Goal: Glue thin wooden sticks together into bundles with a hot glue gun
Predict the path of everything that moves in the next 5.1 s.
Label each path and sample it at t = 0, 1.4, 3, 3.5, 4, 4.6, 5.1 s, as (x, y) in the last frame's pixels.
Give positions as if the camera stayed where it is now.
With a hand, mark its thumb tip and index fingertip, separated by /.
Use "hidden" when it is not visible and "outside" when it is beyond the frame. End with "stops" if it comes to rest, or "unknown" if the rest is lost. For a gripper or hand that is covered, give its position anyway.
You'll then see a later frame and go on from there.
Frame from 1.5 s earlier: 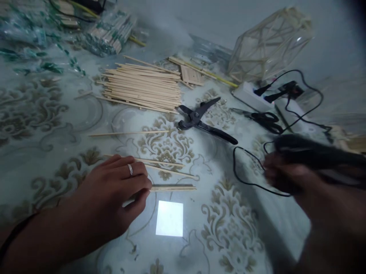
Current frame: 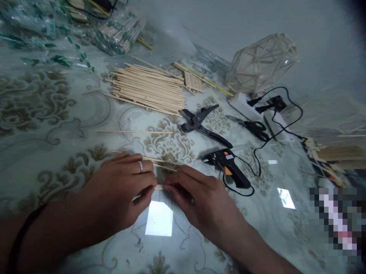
right hand: (170, 179)/(164, 190) (163, 190)/(159, 201) (219, 166)/(211, 183) (306, 139)/(303, 155) (189, 173)/(181, 183) (179, 179)/(174, 186) (184, 178)/(176, 185)

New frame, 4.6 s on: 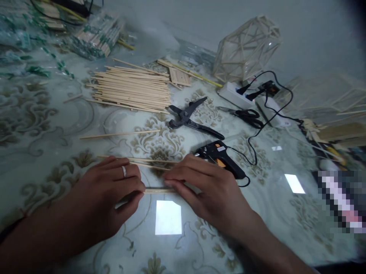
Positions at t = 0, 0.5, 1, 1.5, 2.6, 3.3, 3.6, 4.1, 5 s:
black hot glue gun: (218, 154) (218, 154) (218, 154) (218, 154) (218, 154) (259, 142) (257, 150) (254, 148) (236, 173)
small bundle of thin wooden sticks: (145, 191) (144, 193) (143, 193) (141, 193) (128, 195) (138, 225) (133, 210) (134, 220) (131, 197)
left hand: (137, 183)/(141, 196) (137, 186)/(141, 199) (135, 188)/(138, 204) (129, 186)/(130, 201) (86, 192)/(90, 199) (132, 192)/(123, 192) (138, 203)/(131, 195) (144, 218)/(123, 227) (134, 199)/(130, 208)
right hand: (166, 178)/(162, 186) (170, 176)/(163, 184) (172, 192)/(171, 202) (183, 189)/(183, 198) (216, 166)/(219, 161) (235, 154)/(225, 148) (226, 156)/(214, 150) (225, 154)/(214, 146) (202, 182)/(199, 181)

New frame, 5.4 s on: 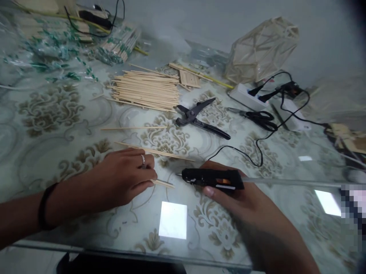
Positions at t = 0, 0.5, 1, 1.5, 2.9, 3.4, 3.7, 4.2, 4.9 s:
black hot glue gun: (213, 179) (211, 200) (213, 202) hidden (210, 202) (214, 204) (216, 205) (217, 205) (213, 202)
left hand: (150, 178)/(149, 185) (156, 177)/(156, 187) (155, 175)/(155, 187) (155, 175)/(154, 186) stops
right hand: (195, 185)/(199, 188) (195, 200)/(195, 200) (197, 200)/(196, 202) unknown

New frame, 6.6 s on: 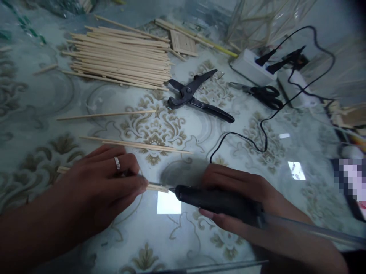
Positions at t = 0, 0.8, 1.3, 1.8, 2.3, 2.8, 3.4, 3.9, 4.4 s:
black hot glue gun: (218, 202) (196, 173) (194, 183) (209, 173) (212, 168) (197, 175) (186, 168) (197, 159) (245, 151)
small bundle of thin wooden sticks: (117, 180) (112, 183) (108, 183) (112, 186) (110, 190) (116, 188) (121, 189) stops
left hand: (138, 177)/(141, 191) (120, 181)/(122, 188) (95, 165)/(95, 183) (106, 172)/(104, 192) (109, 174)/(99, 196) (121, 178)/(119, 193) (125, 178)/(116, 200) (121, 177)/(115, 199) (120, 177)/(116, 198)
right hand: (200, 201)/(208, 208) (169, 187)/(179, 180) (167, 186)/(179, 184) (178, 174)/(180, 175) (181, 175)/(193, 180) (166, 189)/(183, 180) (171, 186)/(183, 179) (176, 184)/(187, 176) (201, 169)/(206, 169)

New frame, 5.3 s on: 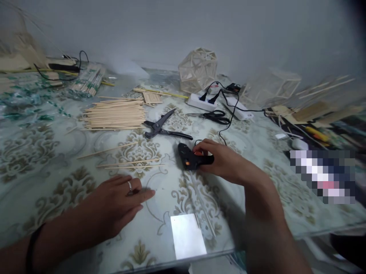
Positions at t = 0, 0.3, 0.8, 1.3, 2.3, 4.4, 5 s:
small bundle of thin wooden sticks: (117, 200) (125, 197) (127, 196) (128, 196) (129, 196) (123, 196) (122, 201)
left hand: (132, 198)/(152, 195) (133, 196)/(155, 193) (138, 188)/(153, 192) (138, 187)/(154, 195) (130, 194)/(152, 198) (129, 188)/(138, 204) (128, 195)/(132, 206)
right hand: (197, 165)/(192, 157) (195, 160)/(194, 154) (157, 195)/(156, 199) (156, 192)/(157, 198) (158, 192)/(158, 204) (162, 193)/(158, 206) (155, 193)/(153, 200)

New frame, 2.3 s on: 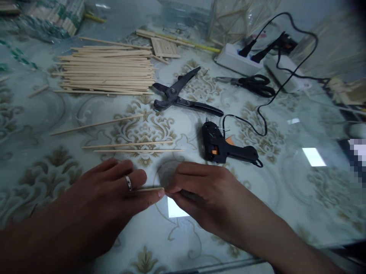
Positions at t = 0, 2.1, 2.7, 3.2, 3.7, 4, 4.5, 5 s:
small bundle of thin wooden sticks: (127, 193) (118, 194) (117, 199) (121, 201) (125, 196) (134, 201) (140, 162) (139, 171)
left hand: (128, 190)/(162, 197) (126, 188)/(141, 205) (126, 191)/(131, 206) (123, 195)/(126, 209) (97, 209)/(129, 226) (93, 216)/(130, 229) (63, 158)/(72, 168) (94, 169)/(91, 187)
right hand: (169, 187)/(168, 205) (178, 194)/(169, 207) (164, 190)/(162, 198) (168, 193)/(159, 197) (161, 200)/(163, 201) (166, 211)/(159, 223) (205, 165)/(203, 169) (185, 165)/(186, 182)

